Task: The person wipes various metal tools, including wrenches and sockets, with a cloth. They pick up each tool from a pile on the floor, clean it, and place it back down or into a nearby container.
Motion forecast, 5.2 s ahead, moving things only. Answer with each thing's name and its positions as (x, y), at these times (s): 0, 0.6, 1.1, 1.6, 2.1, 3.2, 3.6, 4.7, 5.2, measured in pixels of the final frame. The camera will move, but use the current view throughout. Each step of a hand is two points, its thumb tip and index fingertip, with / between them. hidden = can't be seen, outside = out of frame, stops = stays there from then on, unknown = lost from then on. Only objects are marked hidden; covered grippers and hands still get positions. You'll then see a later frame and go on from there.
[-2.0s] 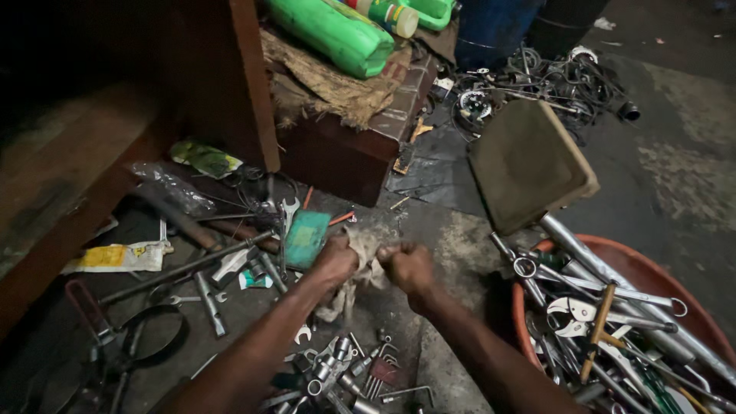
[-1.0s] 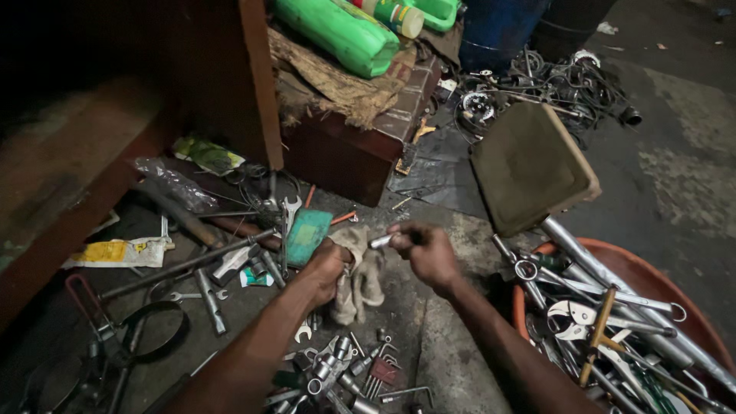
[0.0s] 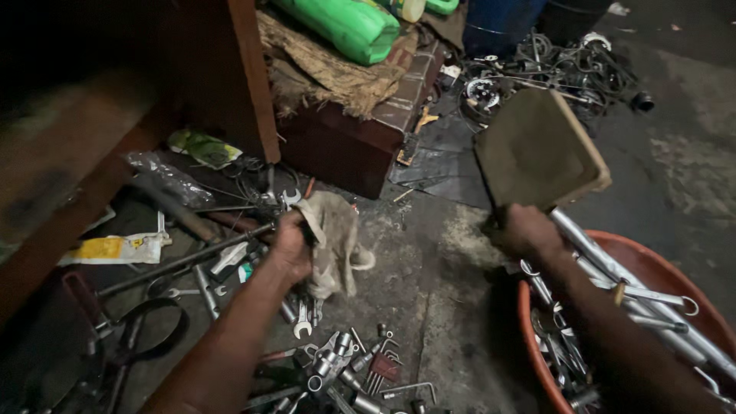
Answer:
dirty beige cloth: (332, 241) (263, 253) (289, 251) (323, 250) (383, 268) (334, 228) (350, 266) (348, 241) (360, 253)
open-ended wrench: hidden (324, 298) (349, 302) (363, 310) (371, 213) (383, 224) (388, 228) hidden hidden
left hand: (312, 205)/(341, 206) (224, 217)/(264, 211) (261, 215)/(298, 221) (297, 210)/(328, 213) (384, 232)/(395, 237) (331, 222)/(327, 216) (332, 220)/(349, 231) (357, 227)/(365, 229) (351, 213)/(365, 221)
right hand: (486, 231)/(493, 226) (353, 272)/(335, 267) (381, 300)/(377, 289) (392, 308)/(386, 303) (402, 248)/(388, 247) (377, 248)/(375, 256) (425, 221)/(417, 229) (366, 254)/(370, 254) (364, 259)/(369, 258)

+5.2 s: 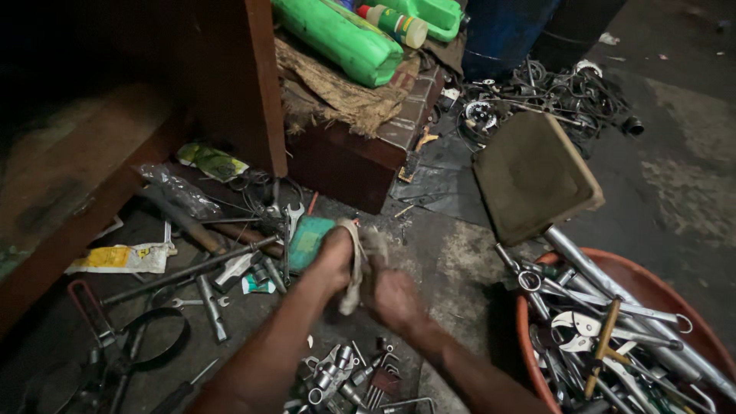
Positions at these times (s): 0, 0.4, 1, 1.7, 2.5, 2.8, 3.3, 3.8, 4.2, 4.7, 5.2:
dirty beige cloth: (359, 262) (341, 235) (350, 248) (333, 246) (332, 244) (330, 262) (307, 255) (344, 245) (356, 266) (351, 254) (358, 274)
thin socket extension bar: (352, 301) (352, 301) (352, 301) (352, 301) (352, 301) (356, 294) (364, 282) hidden hidden hidden hidden
left hand: (351, 223)/(365, 231) (348, 237)/(347, 233) (353, 241)/(361, 234) (315, 209)/(334, 212) (297, 220)/(342, 222) (281, 221)/(317, 223) (265, 228)/(300, 234) (337, 208)/(358, 229) (337, 229)/(357, 230) (348, 223)/(361, 236) (339, 221)/(364, 237)
right hand: (364, 267)/(369, 266) (384, 250)/(380, 264) (381, 244)/(383, 251) (543, 227)/(538, 226) (540, 256)/(539, 245) (407, 290)/(404, 281) (371, 290)/(379, 289) (357, 255)/(371, 232) (371, 244)/(377, 255) (348, 267)/(355, 255) (407, 217)/(402, 228)

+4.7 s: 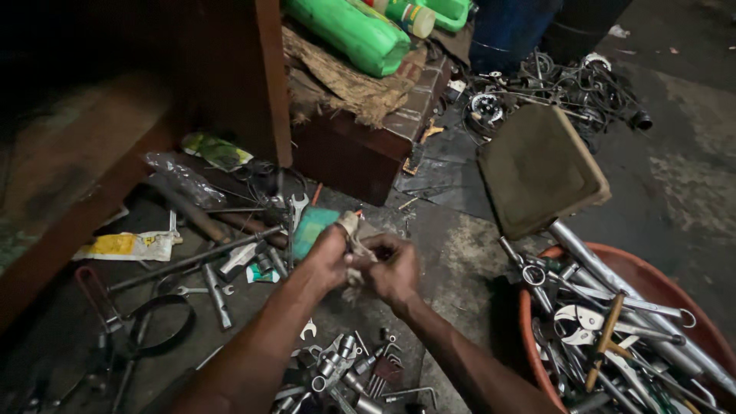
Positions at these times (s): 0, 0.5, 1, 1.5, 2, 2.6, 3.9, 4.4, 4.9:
dirty beige cloth: (354, 247) (362, 268) (351, 265) (341, 243) (342, 238) (350, 242) (333, 235) (330, 235) (328, 230)
left hand: (352, 216)/(365, 229) (343, 214)/(368, 230) (338, 227)/(354, 234) (328, 224)/(344, 217) (327, 219)/(346, 209) (344, 220)/(352, 214) (317, 210)/(339, 212) (312, 211)/(334, 212) (312, 204)/(333, 202)
right hand: (352, 260)/(359, 248) (412, 211)/(407, 221) (401, 237)/(401, 235) (389, 239)/(389, 235) (400, 230)/(399, 226) (393, 231)/(395, 226) (569, 235)/(584, 237) (545, 246)/(554, 247) (544, 262)/(552, 260)

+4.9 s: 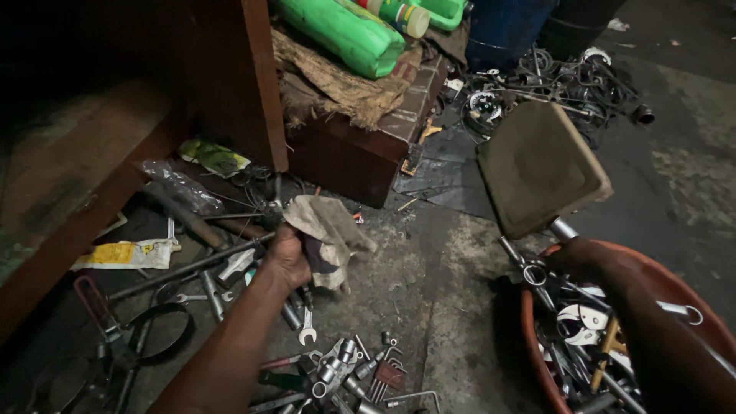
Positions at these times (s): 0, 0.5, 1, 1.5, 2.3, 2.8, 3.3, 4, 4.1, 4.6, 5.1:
dirty beige cloth: (324, 236) (329, 241) (330, 244) (309, 241) (232, 247) (255, 252) (334, 255) (348, 260) (349, 262) (332, 251) (345, 253)
thin dark metal tool: hidden hidden hidden hidden hidden (340, 266) (383, 258) (376, 252) (375, 251) (370, 246) (384, 239)
left hand: (307, 210)/(329, 207) (305, 216)/(334, 217) (311, 219)/(337, 218) (283, 210)/(313, 217) (196, 218)/(229, 215) (229, 223)/(256, 221) (331, 228)/(349, 232) (352, 229)/(363, 233) (348, 231)/(360, 235) (331, 222)/(343, 226) (350, 229)/(360, 235)
right hand: (548, 263)/(556, 261) (566, 243)/(583, 239) (546, 250)/(558, 252) (562, 254)/(573, 254) (339, 266)/(346, 258) (340, 290)/(363, 275) (396, 260)/(383, 258) (382, 260)/(380, 262) (379, 260)/(373, 264) (382, 251)/(385, 250) (373, 256)/(371, 253)

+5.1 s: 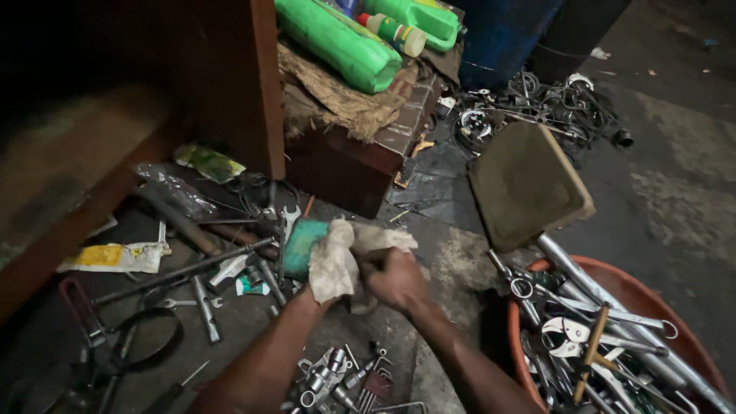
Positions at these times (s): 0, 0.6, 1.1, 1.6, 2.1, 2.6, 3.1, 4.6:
dirty beige cloth: (340, 260) (359, 278) (353, 277) (338, 273) (341, 265) (330, 257) (327, 250) (334, 275)
thin dark metal tool: (379, 248) (395, 240) (394, 236) (405, 234) (379, 258) (396, 238) hidden hidden
left hand: (346, 237)/(355, 243) (358, 264)/(363, 272) (356, 262)/(360, 270) (349, 258)/(351, 266) (329, 235)/(342, 237) (342, 237)/(358, 223) (331, 228)/(347, 219) (352, 274)/(353, 260)
right hand: (367, 264)/(366, 261) (400, 247)/(393, 254) (395, 236)/(397, 242) (424, 220)/(424, 235) (386, 256)/(398, 259) (407, 250)/(409, 252) (594, 232)/(598, 220) (394, 229)/(387, 230)

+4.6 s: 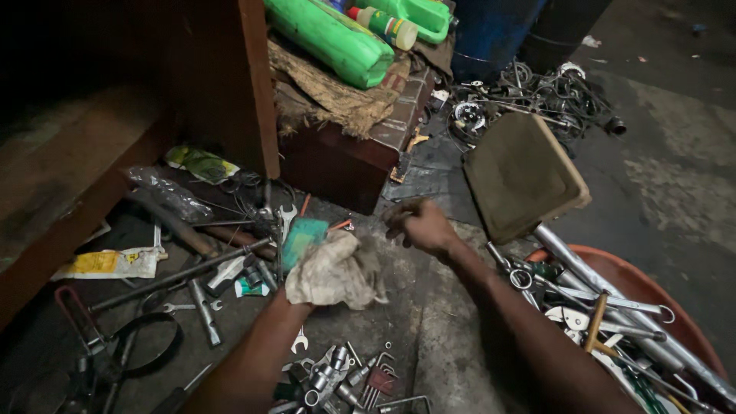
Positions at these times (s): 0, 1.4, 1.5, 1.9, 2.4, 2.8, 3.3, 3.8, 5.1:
dirty beige cloth: (333, 271) (364, 276) (363, 278) (351, 265) (331, 249) (292, 240) (186, 280) (213, 261) (354, 256)
small steel socket: hidden (394, 271) (395, 271) (466, 250) (545, 226) hidden hidden hidden hidden
long tubular steel socket: (278, 317) (278, 317) (278, 317) (278, 317) (278, 317) (278, 317) (278, 317) (278, 317) (391, 234)
left hand: (352, 270)/(352, 256) (349, 236)/(371, 247) (346, 240)/(369, 252) (351, 229)/(375, 257) (343, 229)/(356, 229) (278, 208)/(290, 216) (156, 226)/(186, 242) (192, 219)/(222, 224) (380, 231)/(383, 251)
right hand: (393, 224)/(386, 225) (383, 261)/(369, 265) (386, 261)/(374, 264) (414, 242)/(410, 255) (545, 214)/(553, 225) (402, 267)/(406, 261) (297, 309)/(311, 298) (296, 316)/(302, 300) (386, 255)/(377, 232)

